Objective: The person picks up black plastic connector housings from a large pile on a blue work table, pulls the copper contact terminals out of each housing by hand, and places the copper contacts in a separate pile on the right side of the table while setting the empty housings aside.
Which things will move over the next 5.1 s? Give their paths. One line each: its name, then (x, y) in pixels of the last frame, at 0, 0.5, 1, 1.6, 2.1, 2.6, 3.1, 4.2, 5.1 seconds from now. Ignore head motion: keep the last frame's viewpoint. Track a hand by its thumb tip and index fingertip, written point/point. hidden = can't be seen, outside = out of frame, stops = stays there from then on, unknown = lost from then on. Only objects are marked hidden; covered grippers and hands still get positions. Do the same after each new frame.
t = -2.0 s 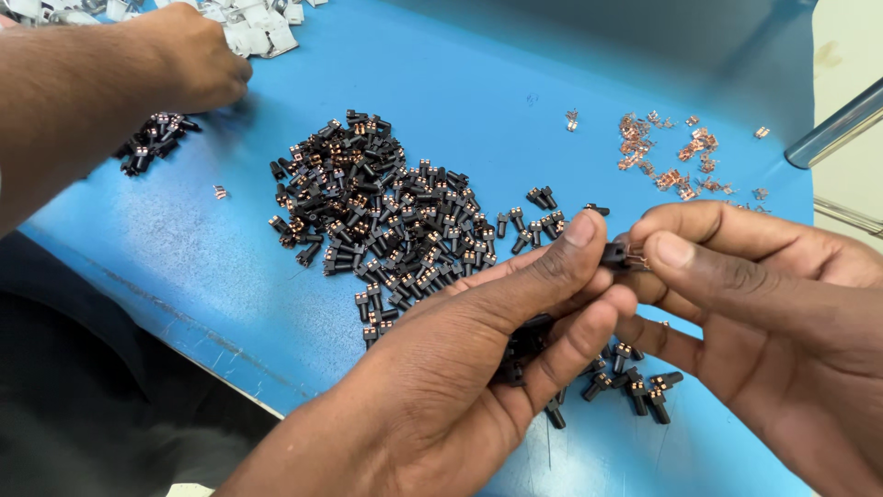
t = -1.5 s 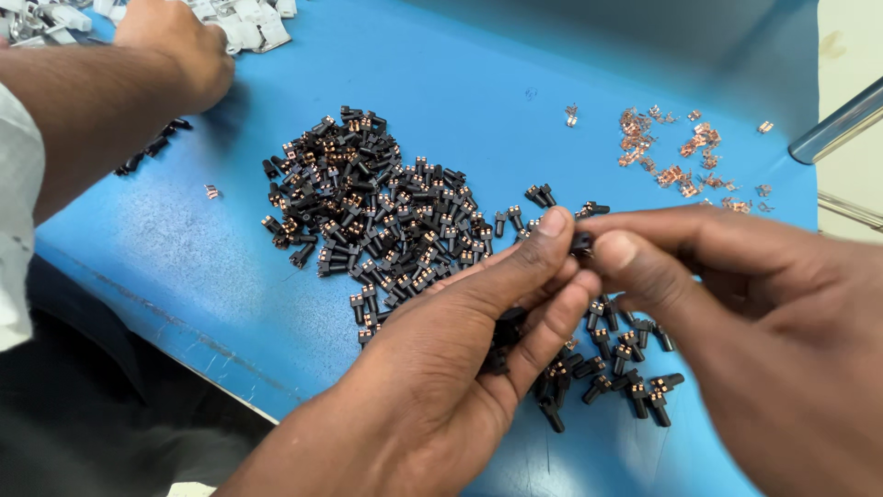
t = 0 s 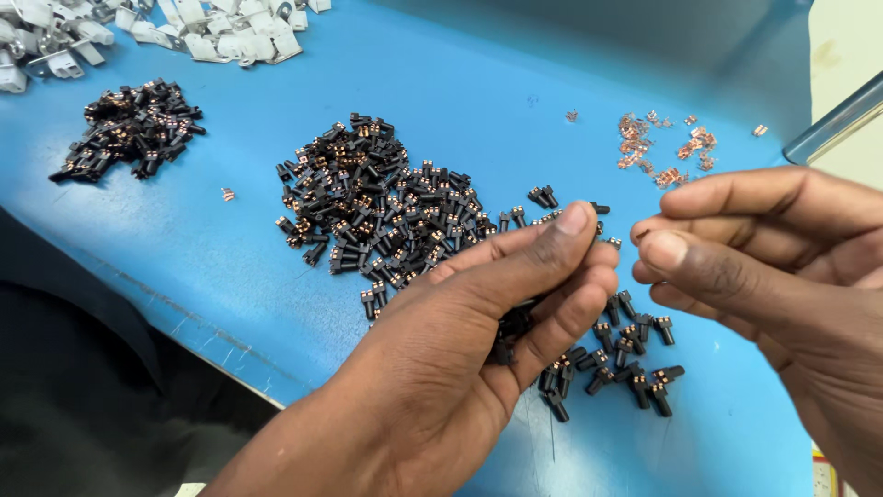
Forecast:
handful of black housings: (509, 334) (505, 355) (510, 338) (507, 307) (493, 311) (498, 309) (506, 301) (527, 345) (500, 341)
black connector housing: (559, 240) (603, 257) (616, 240) (624, 228) hidden hidden hidden hidden hidden
copper contact: (640, 239) (609, 247) hidden hidden hidden hidden hidden hidden hidden
black connector housing: hidden hidden hidden hidden hidden hidden (557, 225) (638, 267) (651, 291)
left hand: (565, 226)/(592, 248) (567, 254)/(602, 255) (575, 242)/(608, 249) (509, 252)/(554, 253) (498, 226)/(532, 244) (518, 250)/(540, 256) (529, 225)/(567, 229) (612, 282)/(626, 285) (533, 254)/(573, 270)
right hand: (676, 238)/(680, 204) (642, 256)/(653, 214) (634, 243)/(637, 206) (636, 226)/(649, 208) (568, 122)/(586, 83) (616, 141)/(619, 115) (637, 133)/(618, 153) (687, 235)/(651, 245) (658, 177)/(674, 175)

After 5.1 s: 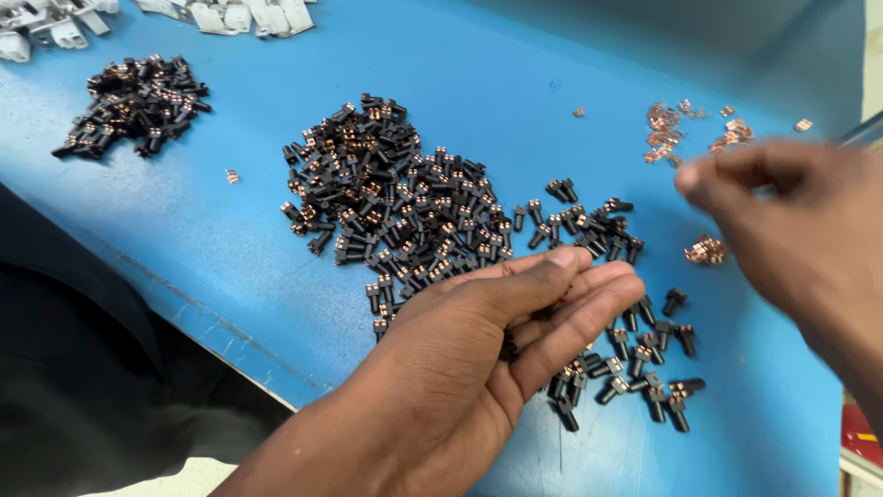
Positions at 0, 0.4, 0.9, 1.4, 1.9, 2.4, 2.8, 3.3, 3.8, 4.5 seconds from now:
handful of black housings: (509, 345) (506, 323) (535, 341) (544, 365) (545, 351) (546, 340) (539, 340) (538, 341) (547, 347) hidden
black connector housing: hidden (554, 267) (623, 260) (638, 296) (618, 280) (703, 307) hidden hidden hidden hidden
copper contact: (578, 112) (608, 178) (657, 287) (654, 306) hidden hidden hidden hidden hidden hidden
black connector housing: hidden hidden hidden hidden hidden hidden hidden (571, 278) (631, 248) hidden
copper contact: hidden hidden hidden hidden hidden hidden hidden (718, 278) (649, 245) hidden
left hand: (550, 256)/(591, 273) (545, 213)/(575, 245) (584, 240)/(614, 263) (619, 250)/(624, 324) (598, 238)/(611, 299) (555, 265)/(600, 284) (566, 239)/(587, 305) (547, 270)/(586, 285) (598, 233)/(635, 260) (596, 287)/(613, 311)
right hand: (688, 175)/(705, 173) (579, 115)/(587, 115) (700, 289)/(680, 264) (691, 311)/(684, 280) (650, 289)/(634, 261) (723, 306)/(727, 296) (750, 274)/(761, 269) (778, 272)/(721, 272) (692, 236)/(632, 225) (644, 311)/(622, 283)

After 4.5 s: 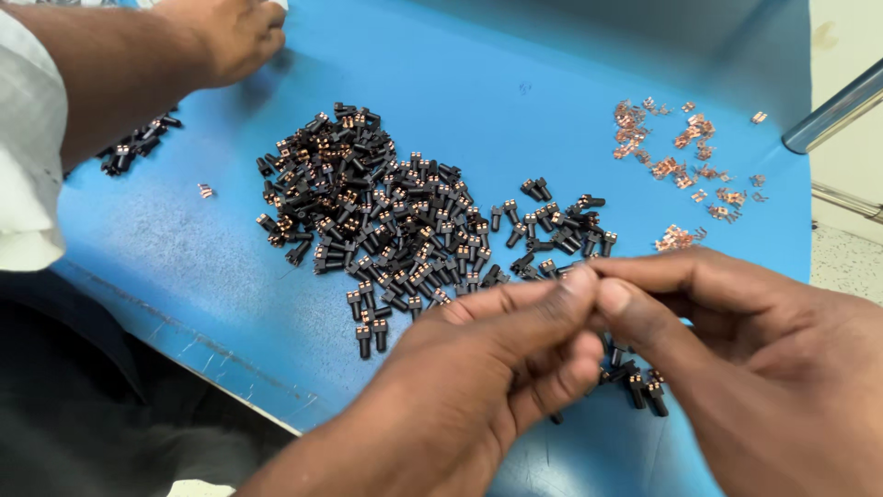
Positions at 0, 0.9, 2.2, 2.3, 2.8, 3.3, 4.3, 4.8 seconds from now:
handful of black housings: hidden (486, 339) hidden hidden hidden (491, 337) (513, 323) hidden
black connector housing: hidden hidden (611, 318) (604, 338) (620, 367) (695, 359) stops
copper contact: hidden (726, 269) (621, 315) (612, 334) hidden hidden hidden hidden
left hand: (570, 281)/(588, 303) (512, 240)/(536, 280) (568, 295)/(601, 328) (561, 310)/(593, 334) (596, 317)/(597, 378) (506, 270)/(531, 299) (519, 273)/(555, 284) (552, 275)/(568, 284)
right hand: (617, 301)/(595, 276) (728, 283)/(724, 261) (651, 306)/(642, 290) (640, 327)/(635, 313) (658, 342)/(649, 332) (751, 263)/(710, 243) (696, 248)/(697, 230) (703, 253)/(714, 253)

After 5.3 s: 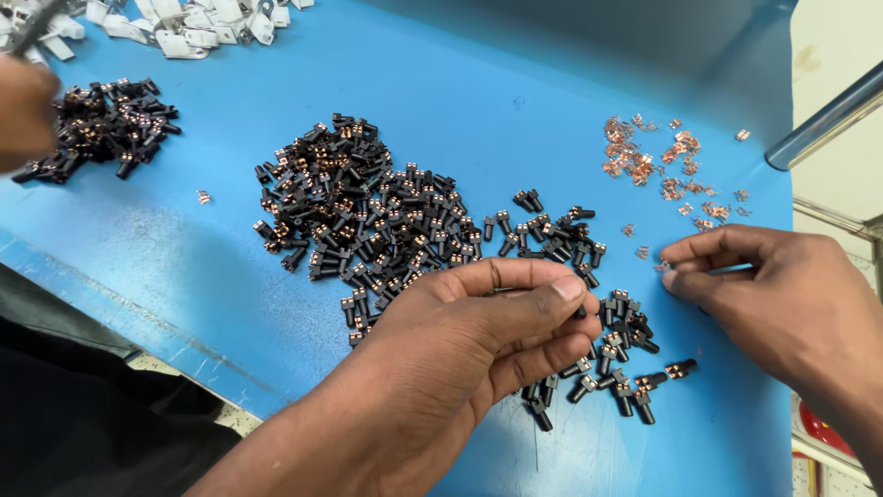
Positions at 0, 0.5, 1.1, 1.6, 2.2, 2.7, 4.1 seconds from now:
black connector housing: (579, 309) (593, 265) (613, 310) (672, 308) hidden hidden hidden
copper contact: (664, 266) (648, 284) (622, 314) hidden hidden hidden hidden
copper contact: (643, 253) (643, 253) (643, 253) (643, 253) (645, 266) (646, 280) hidden
left hand: (562, 290)/(573, 296) (568, 268)/(593, 266) (579, 309)/(590, 317) (549, 315)/(572, 299) (494, 287)/(509, 264) (517, 267)/(544, 320) (560, 276)/(601, 305)
right hand: (671, 282)/(676, 272) (705, 232)/(681, 243) (637, 276)/(615, 297) (666, 303)/(669, 299) (660, 240)/(660, 240) (686, 286)/(667, 271) (609, 310)/(613, 269)

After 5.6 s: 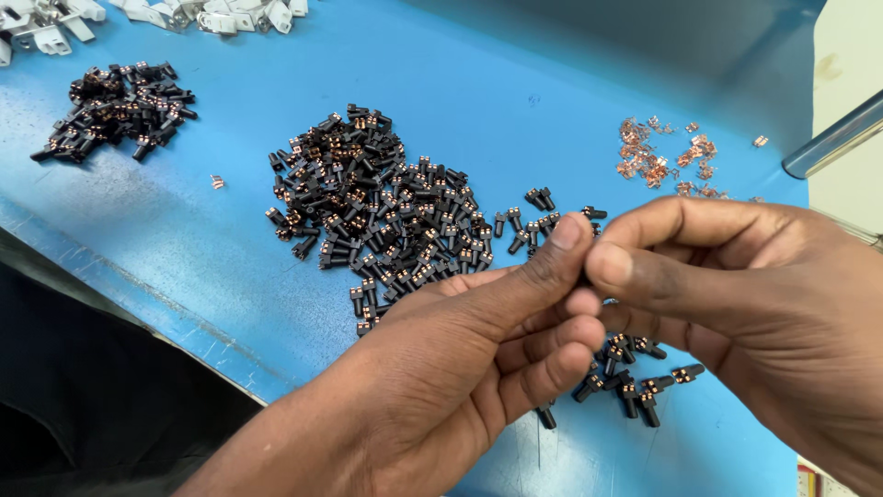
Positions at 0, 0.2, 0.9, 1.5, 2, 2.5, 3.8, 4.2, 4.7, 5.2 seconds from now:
handful of black housings: hidden hidden hidden hidden hidden hidden (549, 301) (534, 334) (522, 343) (524, 354)
black connector housing: (586, 273) (565, 259) hidden hidden hidden hidden hidden hidden hidden hidden
black connector housing: hidden hidden hidden hidden hidden hidden (592, 243) (596, 274) (594, 269) (613, 279)
left hand: (555, 231)/(573, 301) (546, 212)/(562, 281) outside (156, 64)/(131, 80) (101, 9)/(86, 37) (367, 18)/(418, 33) (563, 223)/(623, 210) (568, 262)/(618, 260) (569, 252)/(599, 267) (584, 272)/(608, 280)
right hand: (606, 243)/(590, 247) (581, 270)/(571, 243) (707, 264)/(686, 279) (708, 284)/(689, 290) (710, 286)/(691, 286) (706, 280)/(691, 286) (628, 249)/(627, 227) (615, 264)/(610, 249) (725, 247)/(753, 235) (748, 228)/(753, 231)

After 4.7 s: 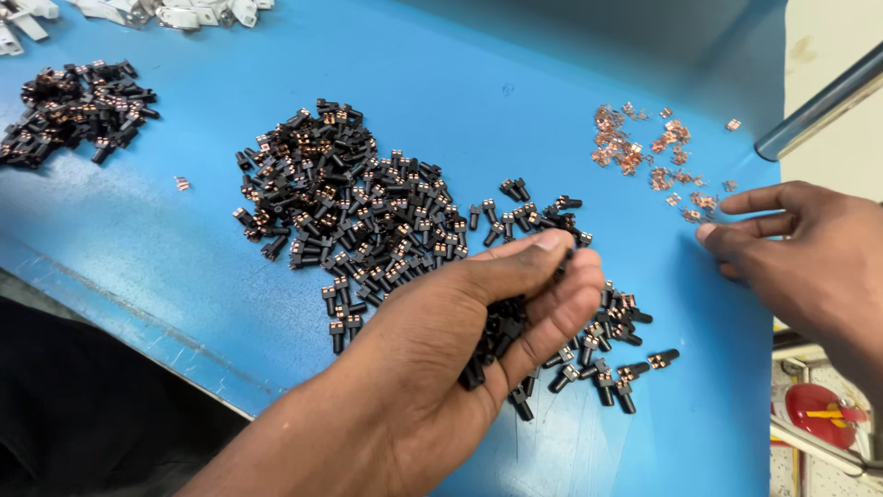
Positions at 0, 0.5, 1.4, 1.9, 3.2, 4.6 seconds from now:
handful of black housings: (497, 335) (500, 346) (484, 361) hidden (473, 361) (507, 329)
black connector housing: (566, 258) (585, 268) (593, 283) hidden hidden hidden
copper contact: hidden (716, 213) (601, 279) hidden hidden hidden
left hand: (540, 243)/(571, 257) (555, 262)/(581, 269) (562, 279)/(584, 283) (577, 316)/(578, 333) (492, 296)/(518, 291) (524, 271)/(553, 264)
right hand: (701, 231)/(727, 218) (721, 212)/(726, 215) (626, 292)/(615, 226) (620, 311)/(609, 272) (684, 268)/(698, 264) (599, 273)/(590, 255)

